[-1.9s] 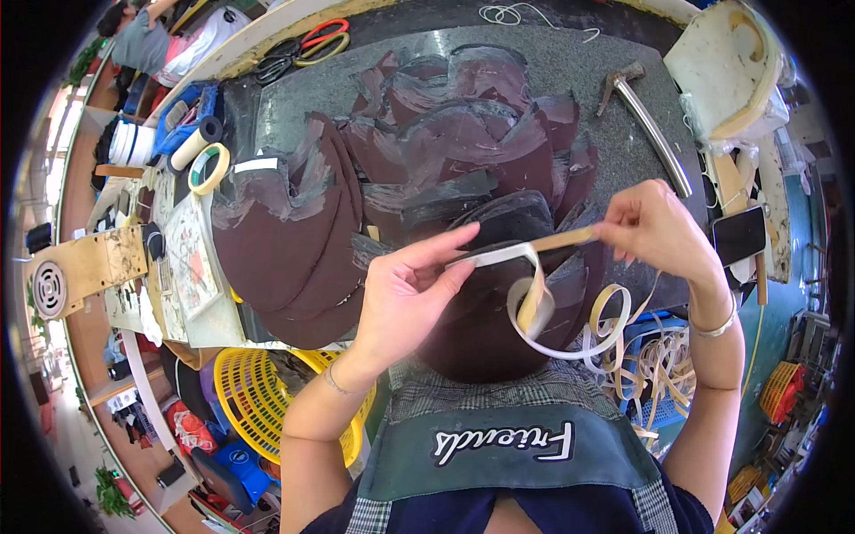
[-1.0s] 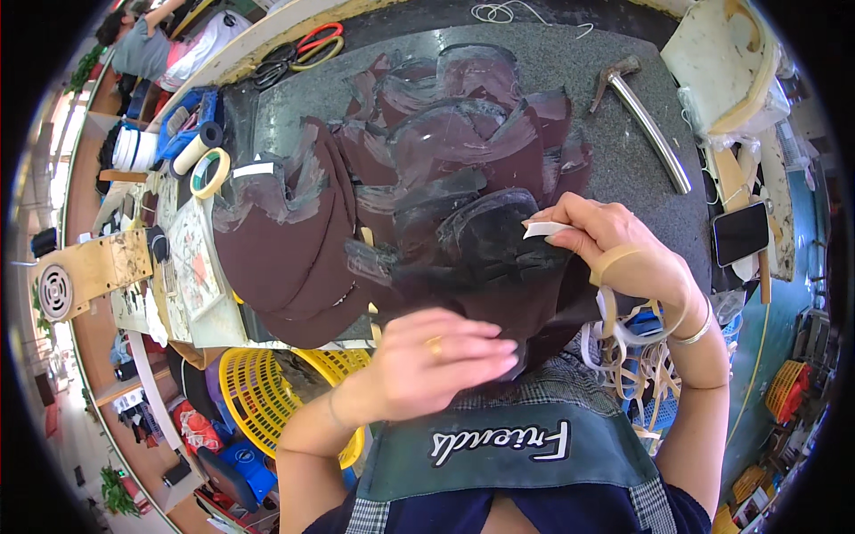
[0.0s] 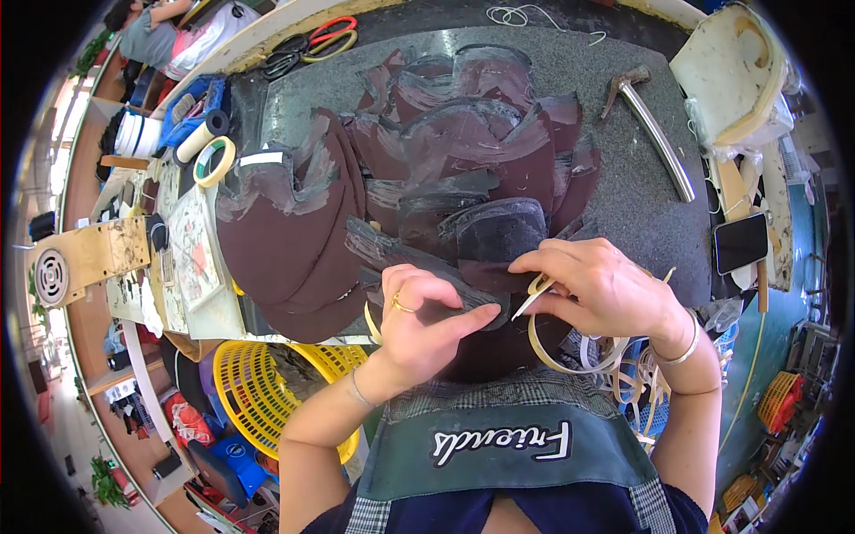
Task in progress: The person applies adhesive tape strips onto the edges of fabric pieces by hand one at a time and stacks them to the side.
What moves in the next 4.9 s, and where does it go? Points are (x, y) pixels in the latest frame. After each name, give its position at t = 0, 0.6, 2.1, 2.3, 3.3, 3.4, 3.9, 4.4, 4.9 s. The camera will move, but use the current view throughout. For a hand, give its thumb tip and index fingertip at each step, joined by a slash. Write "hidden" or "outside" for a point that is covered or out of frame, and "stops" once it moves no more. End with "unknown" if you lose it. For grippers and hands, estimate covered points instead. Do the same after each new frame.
white adhesive tape strip with tan backing: (537, 320) (557, 285) (540, 268) (548, 271) (560, 289) (556, 283) (560, 277) (546, 306) (546, 315)
maroon fabric piece: (481, 344) (458, 381) (251, 268) stops
maroon fabric piece: (494, 278) (468, 301) (484, 316) (487, 318) (502, 336) (501, 334) (505, 337) (499, 342) (505, 347)
left hand: (481, 319)/(487, 313) (457, 412)/(431, 402) (489, 256)/(482, 229) (489, 254)/(483, 226) (470, 309)/(485, 306) (476, 318)/(490, 312) (469, 311)/(496, 312) (484, 330)/(503, 354) (487, 324)/(506, 347)
right hand: (544, 293)/(531, 282) (546, 228)/(547, 220) (528, 185)/(521, 192) (523, 193)/(526, 205) (526, 223)/(516, 210) (527, 216)/(517, 203) (547, 255)/(533, 237) (533, 313)/(517, 298) (536, 320)/(521, 307)

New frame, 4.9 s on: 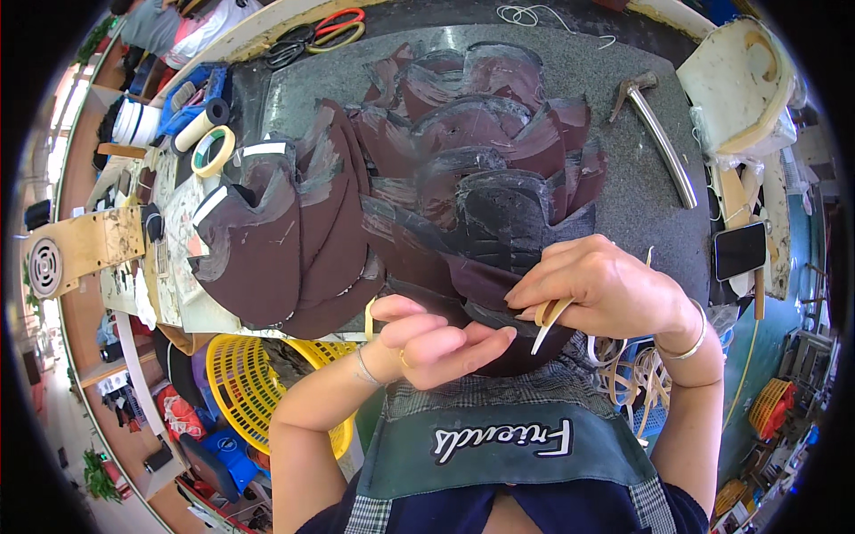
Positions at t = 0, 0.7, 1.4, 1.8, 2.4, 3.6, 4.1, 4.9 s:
white adhesive tape strip with tan backing: (550, 316) (540, 313) (572, 259) (580, 235) (530, 307) (539, 287) (538, 304) (601, 263)
maroon fabric piece: (508, 347) (515, 349) (511, 340) (506, 320) (488, 325) (492, 324) (487, 330) (246, 234)
maroon fabric piece: (474, 278) (475, 278) (490, 262) (519, 225) (519, 225) (519, 225) (519, 225) (500, 261)
left hand: (490, 324)/(510, 347) (482, 326)/(507, 347) (483, 369)/(506, 364) (478, 279)/(491, 243) (476, 288)/(481, 237) (494, 265)/(480, 246) (490, 269)/(483, 260) (527, 346)/(564, 307)
right hand: (541, 321)/(526, 307) (544, 319)/(531, 300) (552, 215)/(554, 201) (580, 200)/(595, 174) (525, 283)/(515, 271) (535, 268)/(542, 243) (562, 346)/(564, 326) (605, 237)/(614, 230)

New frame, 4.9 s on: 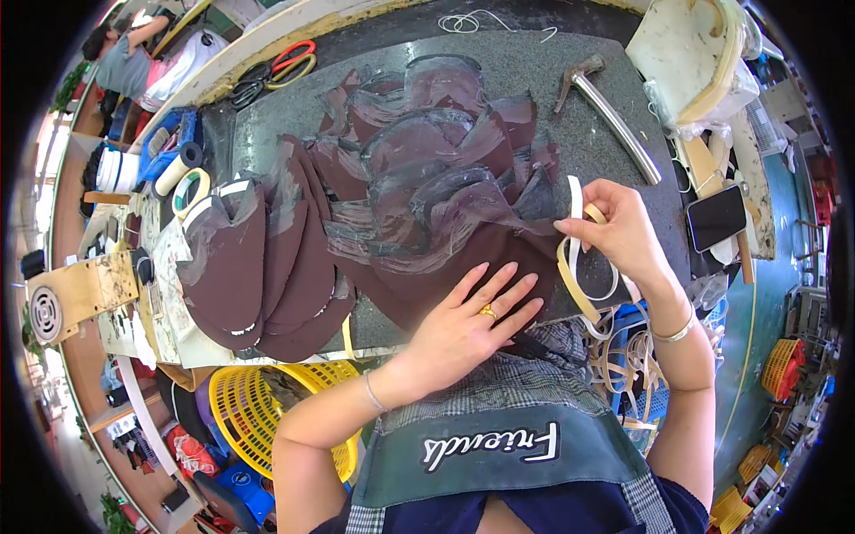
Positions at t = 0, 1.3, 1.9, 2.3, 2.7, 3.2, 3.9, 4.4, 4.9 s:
white adhesive tape strip with tan backing: (568, 254) (564, 251) (547, 236) (525, 198) (683, 235) (550, 174) (601, 184) (580, 167) (506, 256)
maroon fabric piece: (468, 267) (479, 281) (473, 293) (473, 273) (479, 266) (475, 260) (478, 257) (479, 256) (466, 254)
left hand: (505, 346)/(536, 303) (440, 241)/(437, 217) (457, 257)/(440, 187) (452, 224)/(456, 188) (431, 194)/(430, 161) (495, 324)/(502, 256) (501, 322)/(512, 256) (508, 317)/(524, 253) (490, 275)/(479, 232)
right hand: (567, 227)/(577, 219) (525, 214)/(547, 195) (509, 231)/(528, 222) (504, 212)/(517, 198) (701, 137)/(708, 136) (529, 196)/(537, 183) (579, 205)/(589, 201) (548, 188)/(558, 175) (513, 268)/(517, 255)

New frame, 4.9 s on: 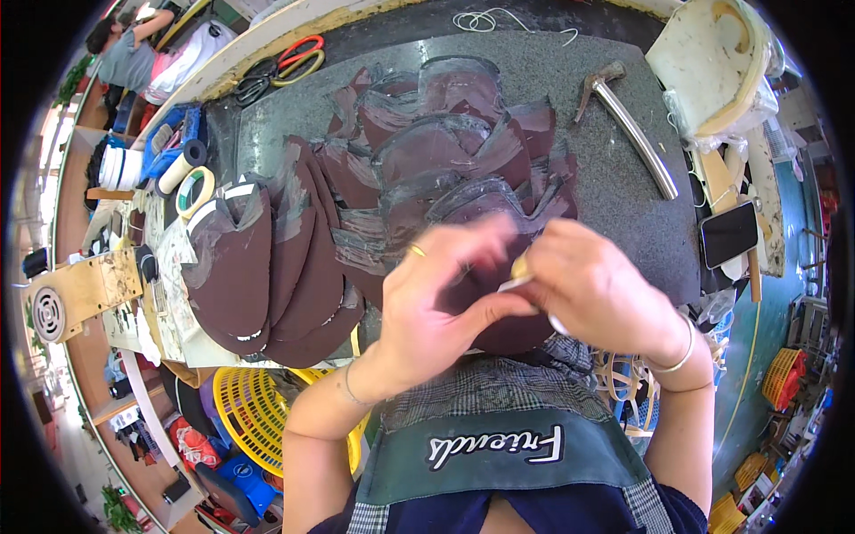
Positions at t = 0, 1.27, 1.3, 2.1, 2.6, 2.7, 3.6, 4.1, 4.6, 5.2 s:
white adhesive tape strip with tan backing: (521, 274) (511, 176) (509, 171) (480, 259) (501, 259) (502, 256) (477, 149) (449, 274) (504, 263) (525, 264)
maroon fabric piece: (481, 274) (507, 347) (512, 348) (484, 328) (486, 333) (491, 333) (254, 270) (254, 270) (254, 270) hidden
maroon fabric piece: hidden (443, 228) (443, 228) (443, 228) (443, 228) (443, 228) (463, 283) (474, 339) (470, 337) (404, 305)
left hand: (504, 293)/(495, 251) (488, 295)/(478, 296) (485, 304)/(475, 297) (449, 283)/(446, 246) (472, 279)/(455, 264) (483, 272)/(458, 266) (429, 245)/(416, 232) (449, 308)/(442, 257) (429, 280)/(429, 246) (306, 241)/(273, 262)
right hand: (528, 286)/(532, 274) (527, 176)/(528, 183) (530, 172)/(529, 179) (492, 253)/(502, 256) (533, 257)/(559, 251) (536, 258)/(563, 253) (492, 155)/(491, 162) (462, 274)/(468, 272) (519, 246)/(511, 212) (554, 285)/(557, 277)

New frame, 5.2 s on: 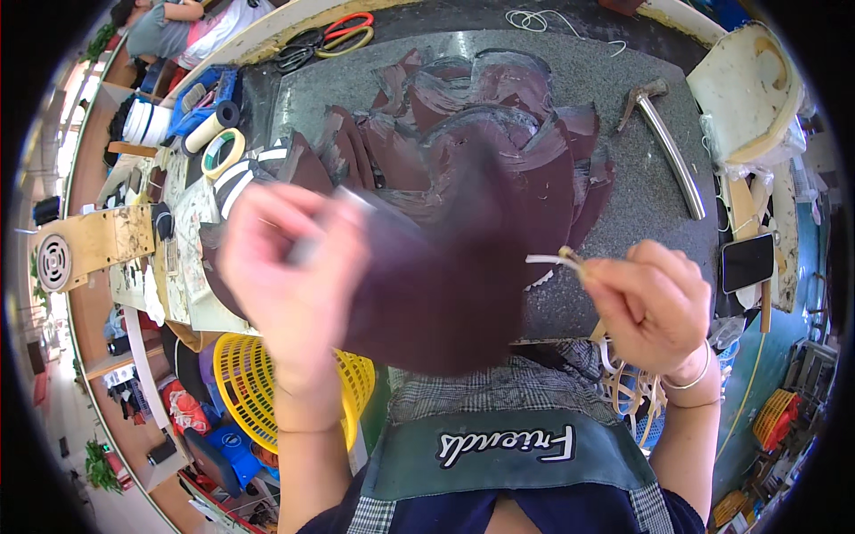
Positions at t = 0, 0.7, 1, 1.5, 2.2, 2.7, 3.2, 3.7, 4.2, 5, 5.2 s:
white adhesive tape strip with tan backing: (564, 259) (562, 116) (490, 251) (510, 265) (512, 308) (590, 189) (508, 251) (514, 276) (531, 264) (673, 317) (686, 297)
maroon fabric piece: (434, 287) (296, 193) (296, 193) (296, 193) (296, 193) hidden hidden hidden hidden hidden hidden
maroon fabric piece: (534, 187) (496, 308) (482, 326) (479, 328) (487, 310) (272, 194) (272, 194) (272, 194) (272, 194) hidden hidden
maroon fabric piece: hidden (473, 192) (473, 192) (473, 192) (473, 192) (495, 217) (500, 344) (497, 349) (495, 352) (274, 219) (274, 219)
maroon fabric piece: hidden hidden hidden hidden (501, 156) (501, 156) (501, 156) (501, 156) (501, 156) (501, 156) (529, 159)
left hand: (349, 207)/(311, 224) (458, 266)/(440, 233) (464, 277)/(457, 230) (456, 266)/(462, 239) (455, 250)/(430, 254) (478, 138)/(475, 110) (482, 282)/(479, 243) (482, 284)/(484, 251) (498, 279)/(482, 270) (462, 53)/(442, 28) (529, 91)/(520, 74)
right hand: (589, 283)/(594, 275) (547, 113)/(547, 121) (503, 243)/(504, 243) (512, 243)/(516, 248) (542, 318)/(551, 315) (563, 109)/(569, 120) (529, 239)/(529, 242) (537, 272)/(543, 269) (550, 272)/(538, 237) (680, 319)/(695, 317) (693, 293)/(709, 295)

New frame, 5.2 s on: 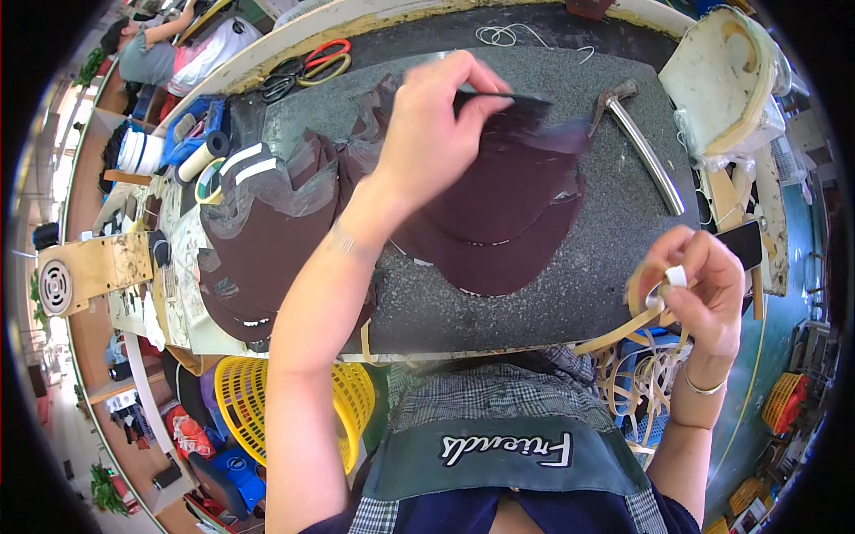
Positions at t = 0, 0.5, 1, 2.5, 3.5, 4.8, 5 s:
white adhesive tape strip with tan backing: (661, 294) (554, 271) (496, 280) (583, 273) (567, 261) (550, 331) (596, 265)
maroon fabric piece: (501, 174) (483, 346) (477, 355) (251, 252) (251, 252) (251, 252) hidden
maroon fabric piece: (501, 264) (501, 264) (501, 264) (497, 225) (481, 332) (430, 304) (226, 276)
left hand: (493, 109)/(483, 93) (453, 289)/(454, 248) (454, 292)/(453, 251) (480, 156)/(465, 134) (454, 287)/(454, 252) (371, 244)/(338, 229) (330, 161)/(282, 100)
right hand: (667, 288)/(686, 289) (544, 291)/(554, 282) (467, 283)/(475, 281) (624, 258)/(626, 267) (533, 227)/(532, 228) (570, 342)/(591, 341) (605, 275)/(611, 269)

